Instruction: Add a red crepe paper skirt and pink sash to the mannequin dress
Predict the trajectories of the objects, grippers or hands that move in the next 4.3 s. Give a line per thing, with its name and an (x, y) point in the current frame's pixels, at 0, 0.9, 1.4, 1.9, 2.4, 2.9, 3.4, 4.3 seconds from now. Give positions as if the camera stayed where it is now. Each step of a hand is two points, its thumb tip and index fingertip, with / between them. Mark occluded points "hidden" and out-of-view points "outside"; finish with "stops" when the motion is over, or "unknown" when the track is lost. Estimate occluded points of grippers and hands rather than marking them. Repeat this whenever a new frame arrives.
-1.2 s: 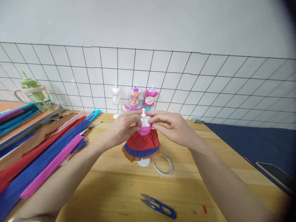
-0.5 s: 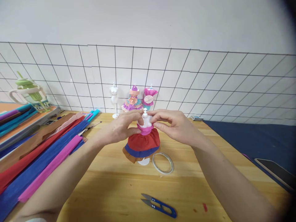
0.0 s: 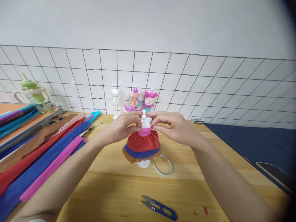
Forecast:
white mini mannequin with red layered skirt and pink sash: (144, 141) (143, 140) (148, 142) (149, 143) (137, 136) (133, 137) stops
left hand: (141, 127)/(140, 131) (140, 127)/(138, 128) (131, 119)/(134, 120) unknown
right hand: (154, 126)/(152, 130) (152, 125)/(150, 128) (156, 123)/(156, 125) (157, 120)/(155, 112) (138, 116)/(141, 118) (142, 119)/(140, 113) (136, 161)/(128, 158) (138, 167)/(129, 160)

